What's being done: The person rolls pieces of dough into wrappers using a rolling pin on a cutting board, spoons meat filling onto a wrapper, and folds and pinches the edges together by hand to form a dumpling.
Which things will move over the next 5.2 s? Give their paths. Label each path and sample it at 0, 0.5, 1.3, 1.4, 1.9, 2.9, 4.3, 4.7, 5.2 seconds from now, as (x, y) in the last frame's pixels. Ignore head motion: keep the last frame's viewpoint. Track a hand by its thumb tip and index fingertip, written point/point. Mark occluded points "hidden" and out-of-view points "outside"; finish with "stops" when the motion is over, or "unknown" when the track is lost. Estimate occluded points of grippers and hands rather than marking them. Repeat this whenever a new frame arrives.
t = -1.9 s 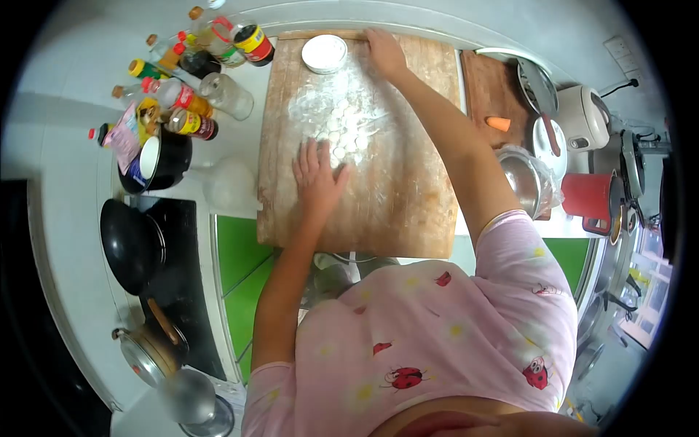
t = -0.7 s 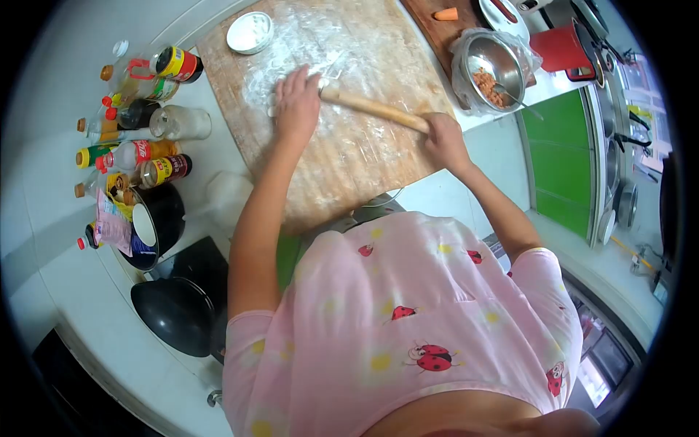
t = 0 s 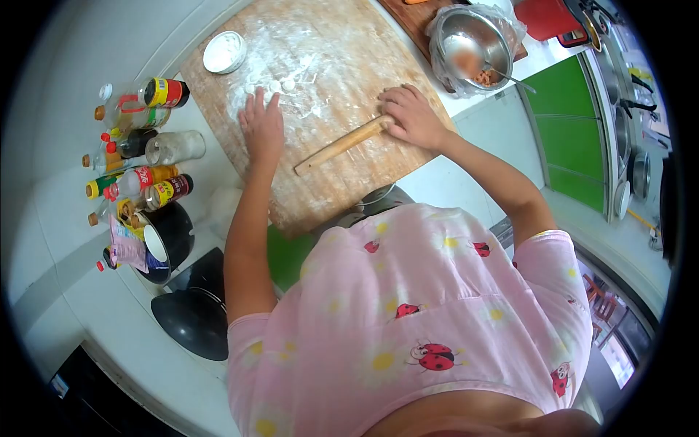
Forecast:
wooden rolling pin: (353, 139) (355, 134) (335, 102) (341, 112) (342, 127) (343, 124) (339, 114) (340, 116) (333, 108)
white dough piece: hidden (317, 104) (322, 105) (322, 106) (314, 118) (314, 119) (319, 112) (319, 110) (316, 103)
left hand: (281, 110)/(277, 94) (314, 108)/(311, 100) (321, 103)/(319, 105) (322, 109)/(320, 110) (309, 105)/(303, 109) (230, 44)/(227, 42) (316, 105)/(311, 107) stops
right hand: (392, 122)/(386, 110) (371, 108)/(364, 91) (314, 58)/(317, 50) (326, 80)/(327, 68) (346, 104)/(339, 86) (348, 105)/(340, 88) (327, 85)/(321, 69) (331, 95)/(321, 75) (316, 80)/(306, 61)

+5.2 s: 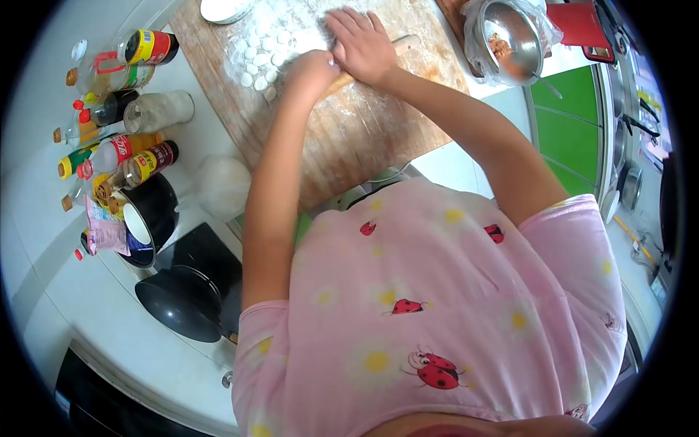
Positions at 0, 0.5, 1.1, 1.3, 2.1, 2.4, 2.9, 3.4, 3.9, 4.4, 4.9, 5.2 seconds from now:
wooden rolling pin: (356, 74) (356, 92) (350, 84) (344, 79) (348, 92) (345, 85) (352, 110) (342, 89) (355, 111) (337, 100) (354, 107) (348, 99)
white dough piece: (337, 66) (332, 75) (325, 78) (324, 67) (322, 90) (319, 86) (319, 95) (318, 86) (311, 102) (306, 109) (305, 121) (305, 123)
left hand: (338, 70)/(330, 67) (323, 71)/(319, 70) (319, 75)/(316, 73) (321, 77)/(318, 74) (315, 82)/(313, 81) (320, 87)/(316, 88) (310, 87)/(311, 91) (317, 95)/(310, 87) (305, 97)/(300, 94) (309, 110)/(305, 107) (303, 113)/(301, 113) (300, 118)/(297, 112)
right hand: (340, 40)/(331, 17) (350, 70)/(341, 44) (343, 64)/(329, 41) (329, 55)/(316, 32) (340, 85)/(331, 60) (328, 74)/(320, 48) (354, 110)/(346, 84) (327, 91)/(318, 62) (353, 118)/(343, 91) (324, 99)/(314, 70) (354, 125)/(344, 94) (336, 112)/(326, 82)

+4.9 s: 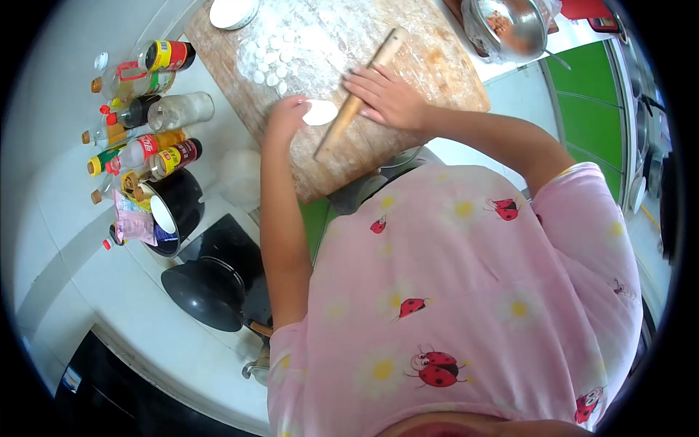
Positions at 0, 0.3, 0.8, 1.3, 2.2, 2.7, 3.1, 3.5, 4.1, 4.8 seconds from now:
wooden rolling pin: (359, 94) (352, 87) (372, 92) (382, 79) (365, 65) (353, 52) (351, 57) (355, 71) (349, 65) (348, 70)
white dough piece: (319, 113) (319, 115) (330, 103) outside stops
white dough piece: hidden hidden hidden (292, 36) (346, 61) (335, 45) (334, 55) (331, 64) (331, 65) (333, 74)
left hand: (313, 104)/(313, 104) (312, 109)/(309, 105) (322, 92)/(322, 91) (297, 44)/(291, 38) (336, 58)/(336, 58) (337, 49)/(335, 54) (328, 56)/(328, 58) (321, 61)/(321, 64) (323, 63)/(322, 63) (329, 66)/(325, 68)
right hand: (361, 111)/(348, 82) (342, 99)/(329, 72) (383, 114)/(365, 85) (393, 84)/(381, 71) (357, 39)/(345, 18) (340, 28)/(327, 6) (340, 37)/(325, 18) (357, 56)/(341, 36) (341, 50)/(327, 30) (322, 40)/(312, 20)

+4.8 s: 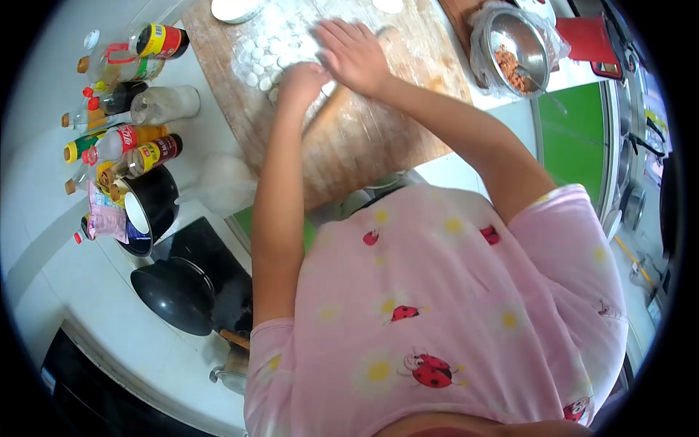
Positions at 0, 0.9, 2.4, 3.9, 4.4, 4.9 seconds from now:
wooden rolling pin: (347, 86) (347, 97) (376, 116) (368, 125) (360, 107) (375, 126)
white dough piece: (329, 86) (331, 90) (350, 98) (336, 94) (340, 92) (374, 60)
left hand: (327, 77)/(321, 78) (321, 84)/(321, 89) (348, 93)/(343, 91) (334, 94)/(336, 96) (338, 99)/(335, 103) (368, 50)/(365, 44)
right hand: (327, 50)/(320, 27) (345, 76)/(334, 53) (387, 84)/(380, 59) (378, 115)/(371, 89) (353, 99)/(347, 69) (392, 134)/(383, 104)

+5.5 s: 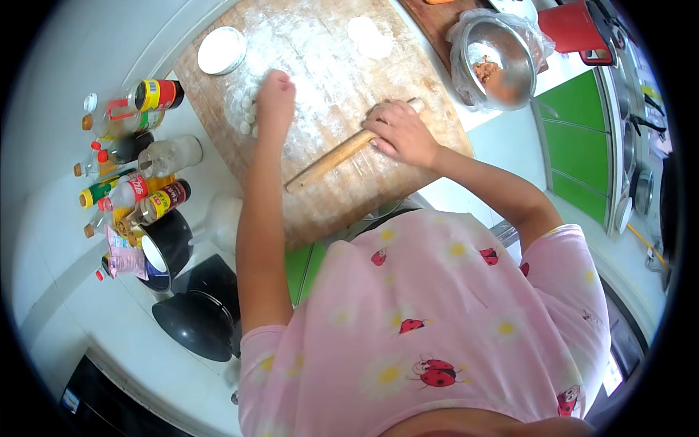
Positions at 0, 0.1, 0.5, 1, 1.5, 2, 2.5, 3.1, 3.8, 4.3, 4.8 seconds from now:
wooden rolling pin: (356, 143) (357, 142) (343, 113) (346, 129) (334, 103) (336, 125) (329, 113) (334, 123) (334, 133) (328, 127) (337, 147)
white dough piece: (287, 79) (318, 102) (321, 106) (325, 110) (321, 111) (318, 111) (317, 108) (319, 116) (320, 121) (313, 117) (315, 127)
left hand: (289, 86)/(286, 81) (319, 106)/(317, 103) (328, 102)/(324, 106) (321, 108)/(317, 112) (315, 102)/(311, 105) (311, 110)/(309, 113) (308, 109)/(307, 109) (315, 117)/(314, 120) (312, 121)/(311, 122) (307, 119)/(307, 119) (308, 123)/(309, 125)
right hand: (377, 140)/(369, 125) (377, 132)/(371, 116) (330, 75)/(324, 56) (342, 104)/(332, 81) (317, 75)/(308, 47) (333, 102)/(322, 79) (317, 89)/(306, 67) (326, 109)/(312, 87) (332, 124)/(322, 102) (320, 116)/(308, 91) (344, 147)/(333, 121)

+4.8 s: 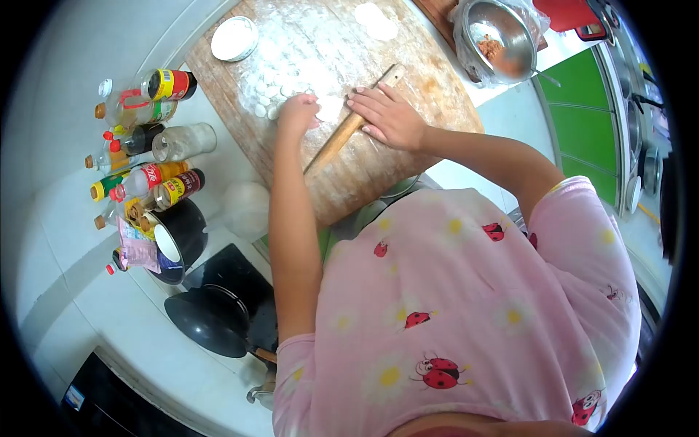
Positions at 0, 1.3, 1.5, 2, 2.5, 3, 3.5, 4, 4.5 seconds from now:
wooden rolling pin: (353, 122) (337, 112) (344, 120) (356, 125) (355, 123) (364, 110) (356, 83) (353, 87) (357, 97)
white dough piece: (329, 108) (315, 119) (318, 128) (326, 102) (371, 20) stops
white dough piece: hidden hidden hidden hidden hidden (312, 72) (325, 78) (338, 84) (338, 87)
left hand: (322, 104)/(323, 107) (316, 115)/(314, 117) (312, 120)/(314, 122) (314, 96)/(312, 94) (271, 85)/(270, 88) (316, 77)/(312, 75) (340, 81)/(339, 85) (336, 83)/(333, 86) (331, 82)/(329, 90)
right hand: (360, 122)/(347, 97) (331, 109)/(317, 86) (349, 121)/(335, 101) (376, 134)/(356, 112) (369, 123)/(349, 109) (380, 109)/(369, 96) (330, 51)/(323, 35) (333, 58)/(327, 41) (347, 77)/(341, 59)

